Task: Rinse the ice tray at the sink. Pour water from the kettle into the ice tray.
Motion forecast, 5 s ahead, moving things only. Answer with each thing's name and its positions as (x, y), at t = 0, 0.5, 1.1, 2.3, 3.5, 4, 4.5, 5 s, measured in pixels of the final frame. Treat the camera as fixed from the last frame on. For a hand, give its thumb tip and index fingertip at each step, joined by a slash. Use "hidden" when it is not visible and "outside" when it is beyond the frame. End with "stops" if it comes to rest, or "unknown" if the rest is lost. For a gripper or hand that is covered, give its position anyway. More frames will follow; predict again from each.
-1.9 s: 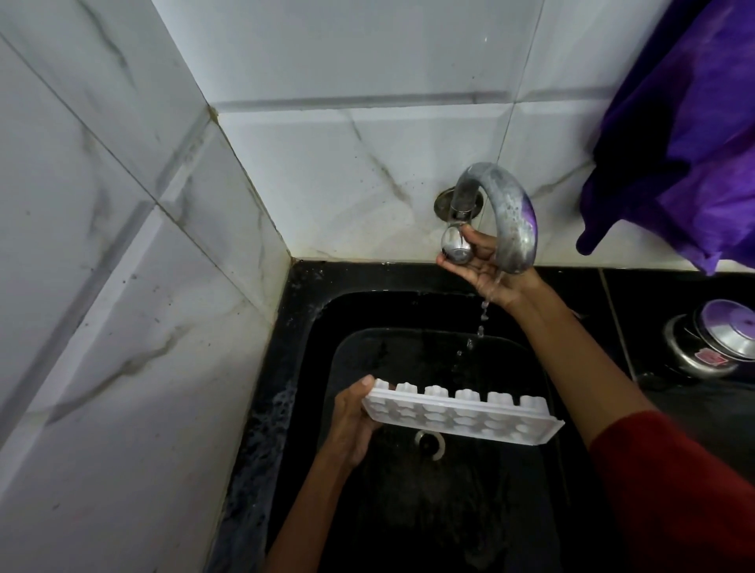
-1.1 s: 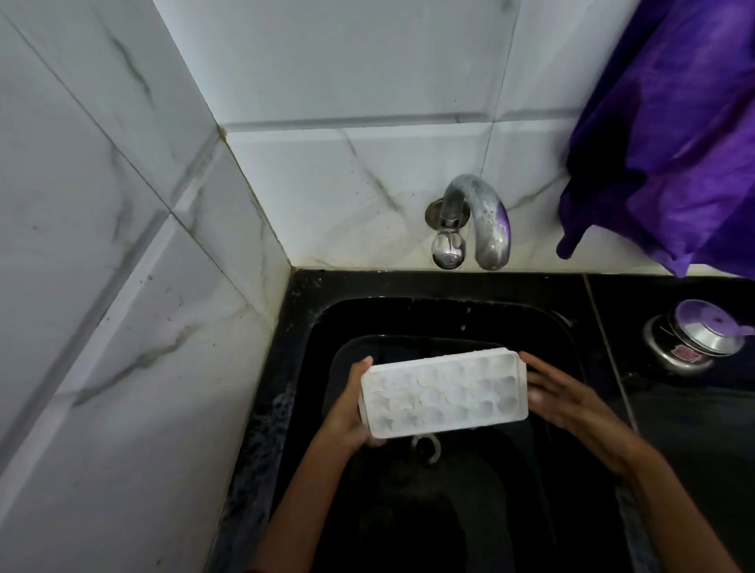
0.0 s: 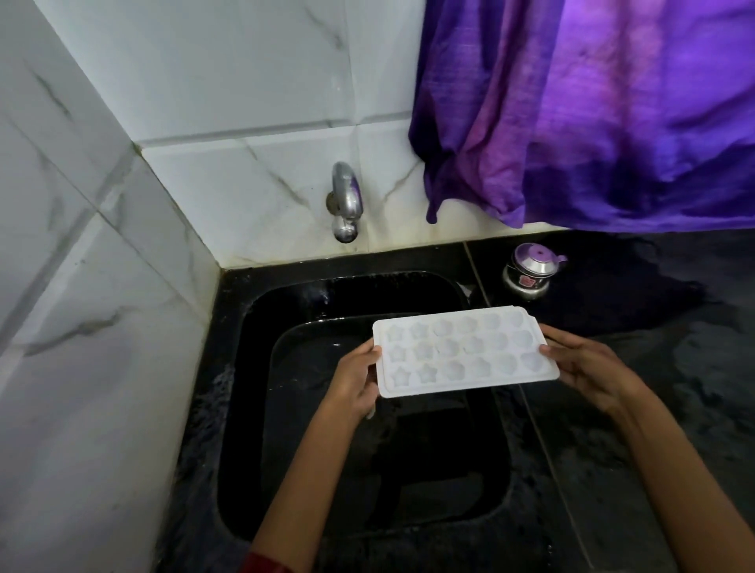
white plastic ice tray: (462, 351) (592, 358) (614, 388) (616, 402) (626, 402) (618, 400) stops
left hand: (384, 354)/(395, 338) (510, 362)/(510, 348) (550, 393)/(544, 382) (554, 406)/(546, 398) (547, 408)/(545, 402) (521, 383)/(526, 379) (525, 348)/(515, 346) (547, 296)/(500, 277)
right hand: (542, 351)/(534, 328) (682, 359)/(660, 335) (689, 390)/(671, 367) (693, 406)/(672, 384) (720, 404)/(691, 389) (637, 271)/(624, 270) (572, 254)/(558, 249) (558, 261)/(545, 256)

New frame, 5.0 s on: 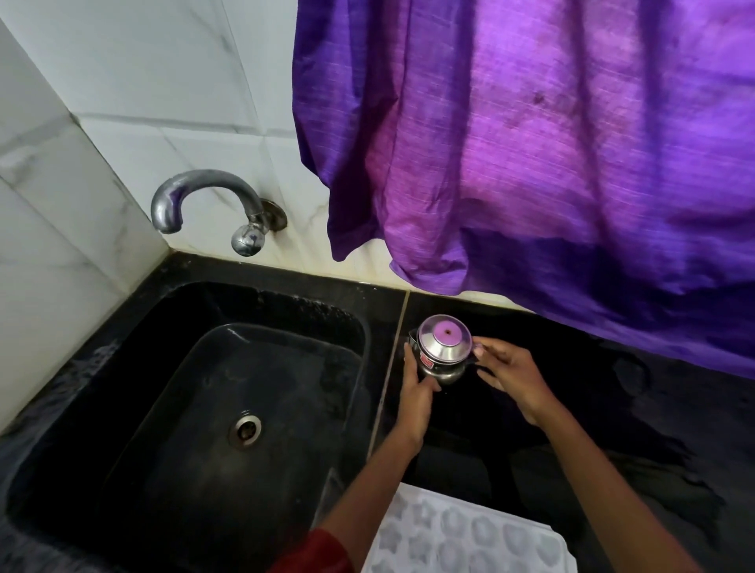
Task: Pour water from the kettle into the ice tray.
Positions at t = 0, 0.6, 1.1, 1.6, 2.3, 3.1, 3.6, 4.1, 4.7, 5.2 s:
small steel kettle with lid: (442, 347) (448, 350) (495, 393) outside outside outside outside outside outside outside
left hand: (439, 388)/(409, 344) (448, 391)/(426, 343) (488, 421)/(460, 371) outside/(557, 563) outside outside outside/(607, 563) outside/(610, 564) unknown
right hand: (476, 348)/(467, 338) (484, 361)/(474, 347) (546, 424)/(529, 401) outside outside outside outside outside/(663, 564) (645, 556)/(639, 551) (615, 544)/(614, 536)

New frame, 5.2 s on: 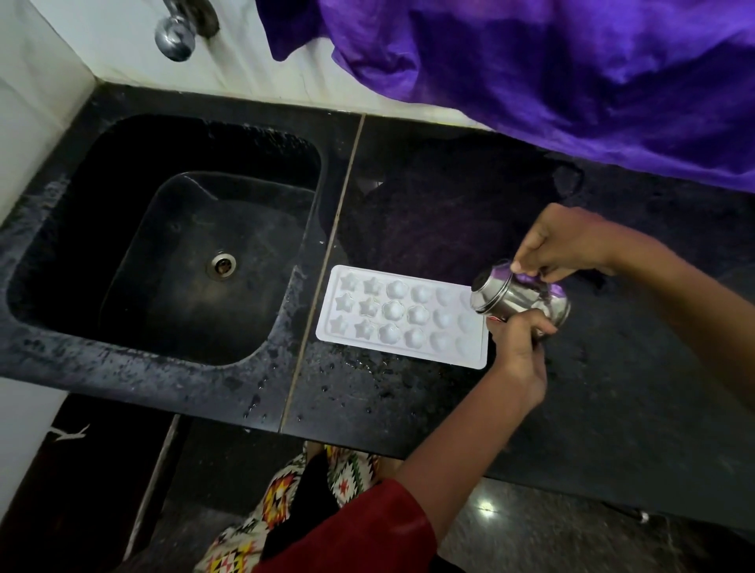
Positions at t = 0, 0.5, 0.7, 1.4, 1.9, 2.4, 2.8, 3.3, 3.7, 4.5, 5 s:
small steel kettle with lid: (519, 298) (520, 300) (524, 301) (524, 300) (525, 300) (537, 298) (517, 285) (515, 290) (532, 305) (520, 319) (520, 323)
right hand: (513, 272)/(514, 269) (526, 272)/(524, 274) (530, 275)/(529, 278) (543, 281)/(538, 278) (540, 276)/(539, 273) (544, 274)/(543, 272) (487, 265)/(506, 247) (489, 268)/(506, 260) (504, 280)/(522, 275) (492, 290)/(509, 286) (490, 293)/(511, 289)

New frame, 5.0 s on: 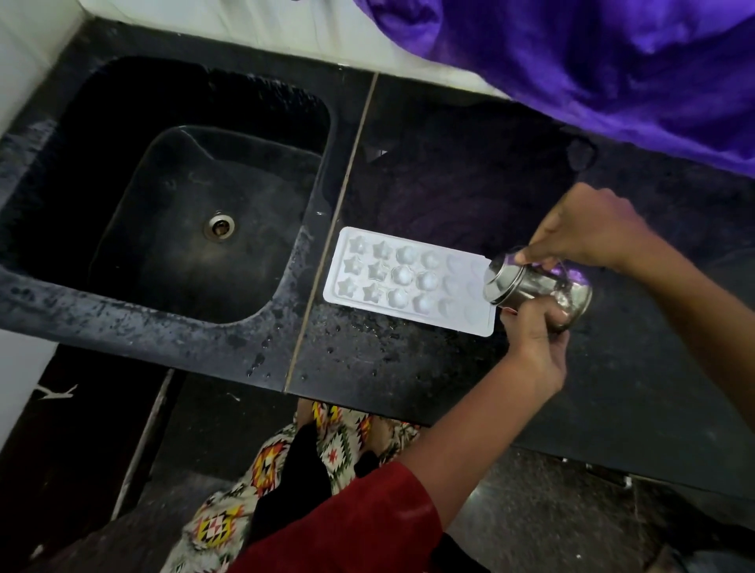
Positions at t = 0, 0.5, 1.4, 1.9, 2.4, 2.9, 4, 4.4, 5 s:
small steel kettle with lid: (537, 288) (549, 296) (548, 313) (531, 310) (548, 306) (538, 316) (526, 306) (512, 298) (514, 293)
right hand: (509, 257)/(529, 254) (538, 267)/(553, 266) (520, 285)/(542, 284) (497, 286)/(518, 276) (514, 281)/(537, 272) (545, 300)/(553, 292) (534, 279)/(539, 272) (501, 274)/(512, 264) (494, 268)/(507, 257)

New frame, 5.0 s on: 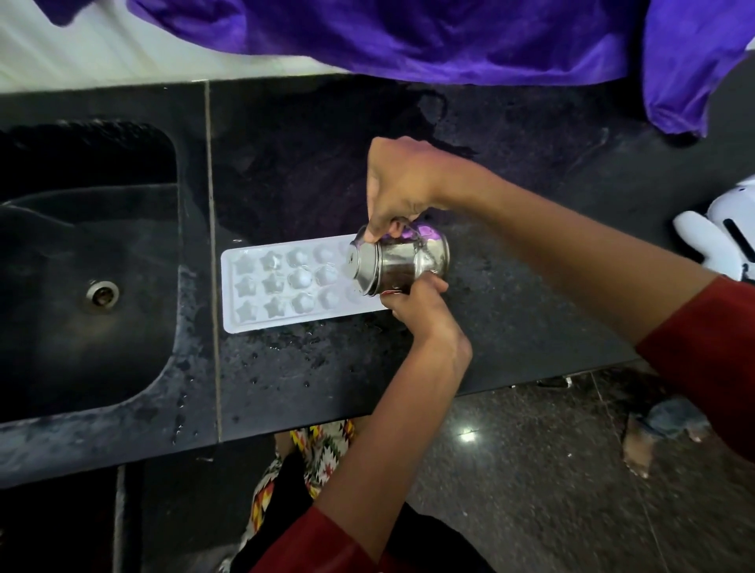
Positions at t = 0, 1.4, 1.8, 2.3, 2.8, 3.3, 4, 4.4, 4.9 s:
small steel kettle with lid: (398, 259) (395, 239) (387, 239) (396, 224) (401, 214) (359, 220) (347, 232) (363, 260) (363, 244)
right hand: (366, 242)/(375, 227) (390, 208)/(396, 200) (373, 216)/(382, 207) (393, 192)/(399, 184) (382, 187)/(393, 176) (339, 194)/(348, 184) (346, 206)/(356, 198) (348, 233)/(358, 226) (323, 231)/(337, 209)

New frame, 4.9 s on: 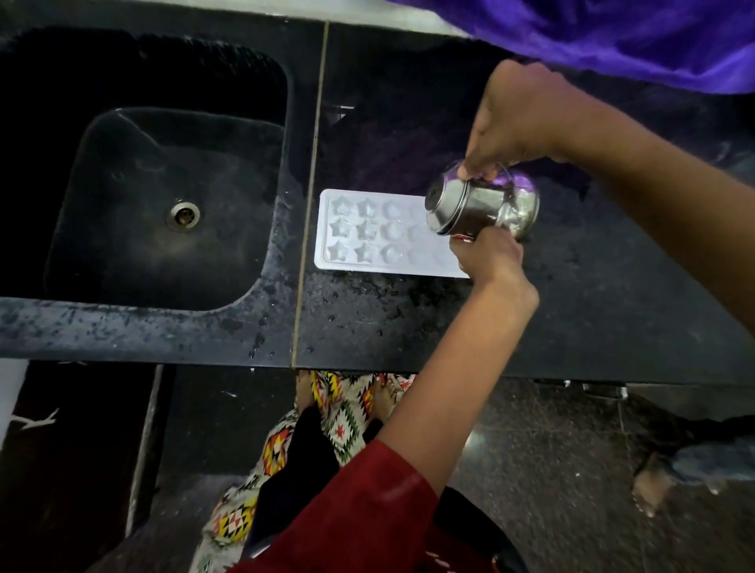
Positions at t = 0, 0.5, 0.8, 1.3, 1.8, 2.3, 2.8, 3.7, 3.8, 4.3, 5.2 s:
small steel kettle with lid: (480, 203) (471, 205) (468, 215) (472, 228) (454, 226) (445, 230) (436, 200) (431, 175) (432, 174) (437, 174) (433, 197)
right hand: (456, 179)/(472, 160) (472, 176)/(480, 166) (462, 186)/(473, 178) (453, 206)/(465, 194) (446, 204)/(456, 195) (429, 213)/(438, 202) (425, 171)/(436, 166) (404, 150)/(422, 130) (408, 149)/(426, 133) (414, 149)/(431, 133) (418, 175)/(424, 164)

